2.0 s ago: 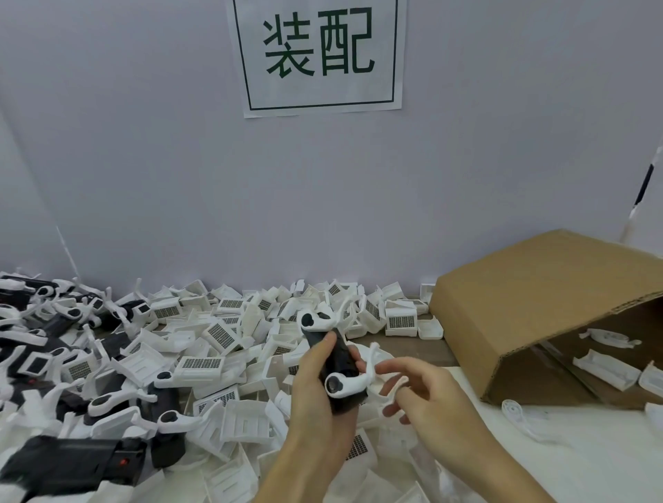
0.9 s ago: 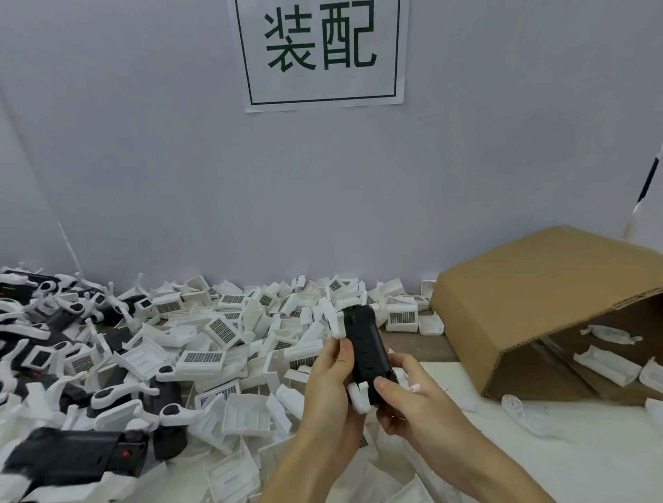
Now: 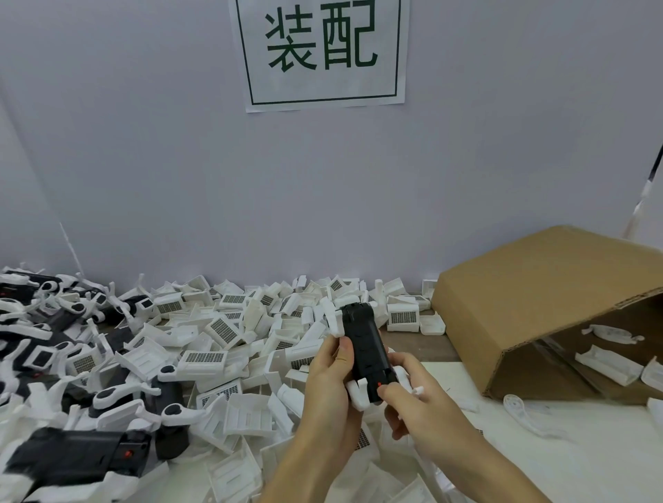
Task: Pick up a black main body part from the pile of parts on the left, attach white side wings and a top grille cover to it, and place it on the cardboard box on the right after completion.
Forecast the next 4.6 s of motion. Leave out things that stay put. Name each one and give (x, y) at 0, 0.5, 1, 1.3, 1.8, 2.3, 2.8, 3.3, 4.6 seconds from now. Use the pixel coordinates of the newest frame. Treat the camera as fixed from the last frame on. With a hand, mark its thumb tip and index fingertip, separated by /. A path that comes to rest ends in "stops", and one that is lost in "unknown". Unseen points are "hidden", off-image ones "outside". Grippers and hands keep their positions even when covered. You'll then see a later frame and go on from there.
black toy body with white limbs: (366, 351) (368, 351) (367, 352) (358, 350) (350, 356) (379, 343) (375, 339) (358, 341) (371, 342)
left hand: (349, 335)/(368, 335) (351, 339)/(367, 341) (355, 339)/(369, 338) (352, 335)/(356, 338) (349, 326)/(337, 333) (369, 345)/(361, 319) (366, 334)/(377, 337) (341, 339)/(357, 332) (362, 341)/(362, 325)
right hand: (374, 380)/(369, 356) (375, 385)/(368, 358) (376, 386)/(370, 360) (377, 366)/(366, 356) (404, 343)/(385, 345) (378, 369)/(380, 343) (394, 354)/(388, 340) (408, 387)/(401, 378) (413, 340)/(420, 338)

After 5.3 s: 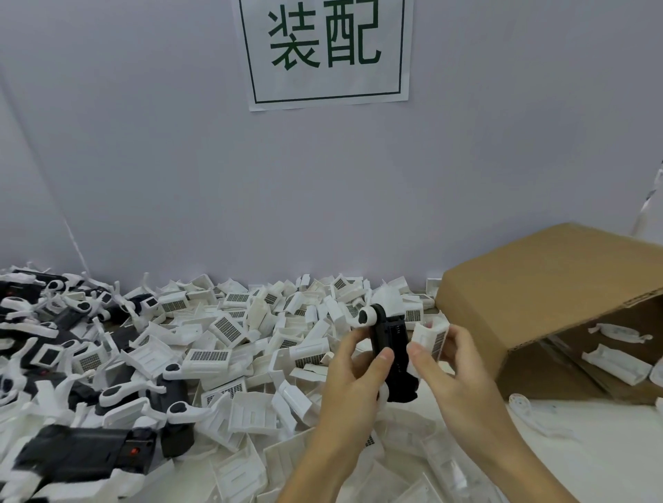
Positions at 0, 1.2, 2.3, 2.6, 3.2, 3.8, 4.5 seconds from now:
black toy body with white limbs: (391, 347) (390, 351) (398, 363) (399, 366) (397, 366) (392, 356) (374, 340)
white grille cover: (431, 338) (398, 349) (399, 367) (400, 370) (397, 367) (391, 353) (377, 334)
left hand: (387, 349)/(385, 327) (388, 340)/(403, 318) (390, 336)/(407, 338) (390, 339)/(400, 349) (390, 341)/(404, 348) (388, 341)/(397, 339) (395, 346)/(369, 335)
right hand: (411, 344)/(416, 329) (391, 358)/(383, 337) (404, 335)/(375, 343) (404, 338)/(379, 350) (401, 342)/(379, 354) (402, 344)/(384, 342) (391, 350)/(388, 324)

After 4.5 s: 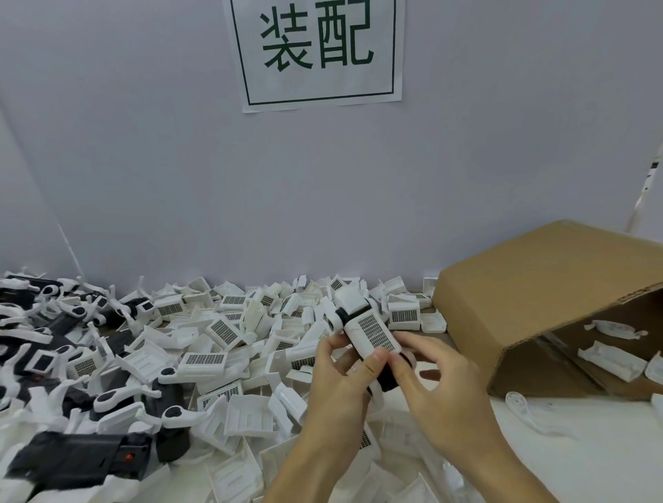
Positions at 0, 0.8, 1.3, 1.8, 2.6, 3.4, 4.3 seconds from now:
black toy body with white limbs: (369, 340) (403, 336) (381, 345) (384, 339) (402, 342) (388, 341) (389, 350)
white grille cover: (372, 335) (411, 328) (385, 338) (385, 331) hidden (391, 333) hidden
left hand: (390, 347)/(364, 335) (356, 326)/(349, 323) (357, 338)/(349, 330) (359, 330)/(350, 327) (361, 332)/(369, 314) (350, 331)/(356, 329) (360, 338)/(355, 336)
right hand: (386, 351)/(382, 324) (430, 336)/(412, 334) (419, 348)/(404, 320) (419, 342)/(409, 315) (440, 336)/(396, 353) (417, 364)/(416, 317) (419, 344)/(383, 357)

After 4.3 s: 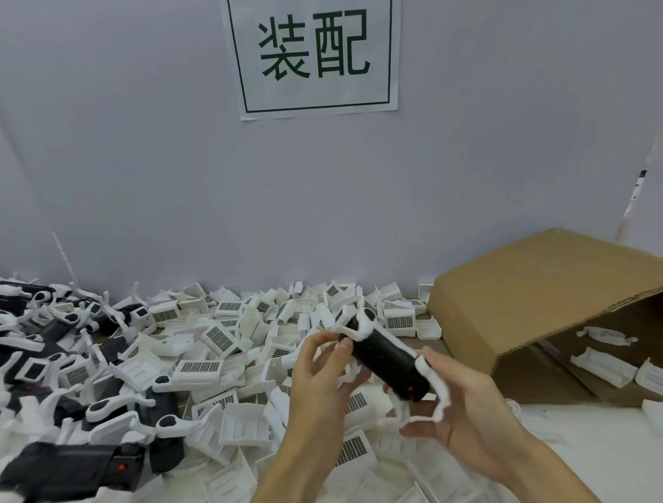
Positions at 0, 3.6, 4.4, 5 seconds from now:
black toy body with white limbs: hidden (286, 285) (368, 351) (378, 352)
left hand: (357, 345)/(351, 343) (260, 253)/(271, 240) (359, 332)/(374, 338) (380, 342)/(385, 331)
right hand: (415, 352)/(379, 365) (399, 376)/(384, 377) (362, 399)/(373, 339) (366, 398)/(372, 333)

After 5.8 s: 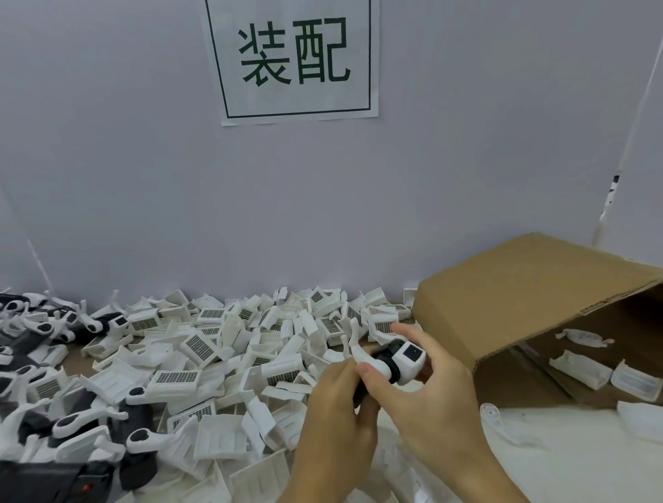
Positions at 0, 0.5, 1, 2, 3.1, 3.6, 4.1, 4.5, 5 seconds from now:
black toy body with white limbs: (385, 368) (342, 349) (309, 370) (344, 365) stops
left hand: (370, 385)/(383, 382) (343, 354)/(347, 334) (304, 338)/(325, 346) (330, 357)/(354, 357) (323, 352)/(349, 356) (324, 356)/(348, 356) (326, 356)/(349, 360) (325, 353)/(349, 348) (324, 354)/(350, 355)
right hand: (359, 375)/(382, 330) (358, 374)/(385, 312) (387, 355)/(372, 346) (352, 401)/(348, 392) (353, 396)/(348, 385) (351, 396)/(348, 384) (354, 396)/(349, 389) (353, 392)/(346, 385) (356, 398)/(346, 387)

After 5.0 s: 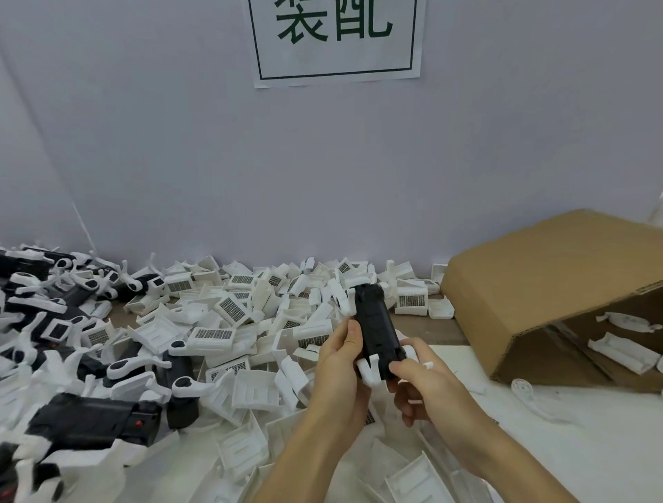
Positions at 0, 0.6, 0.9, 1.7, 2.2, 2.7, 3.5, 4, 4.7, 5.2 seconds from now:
black toy body with white limbs: (378, 330) (378, 331) (377, 332) (374, 324) (348, 334) (371, 321) (380, 328) (386, 327) (402, 329) (410, 328)
white grille cover: hidden hidden hidden hidden hidden hidden (452, 328) (418, 341) (419, 333) (422, 333)
left hand: (356, 320)/(381, 323) (359, 320)/(384, 319) (359, 322)/(381, 321) (358, 314)/(375, 314) (366, 315)/(371, 324) (381, 312)/(370, 305) (386, 314)/(373, 305) (372, 323)/(380, 311) (391, 330)/(412, 301) (400, 327)/(430, 306)
right hand: (388, 364)/(377, 353) (383, 352)/(376, 350) (384, 363)/(377, 354) (384, 352)/(376, 339) (386, 349)/(385, 317) (418, 328)/(401, 328) (450, 323)/(453, 325) (401, 337)/(414, 321) (395, 334)/(419, 324) (400, 333)/(423, 330)

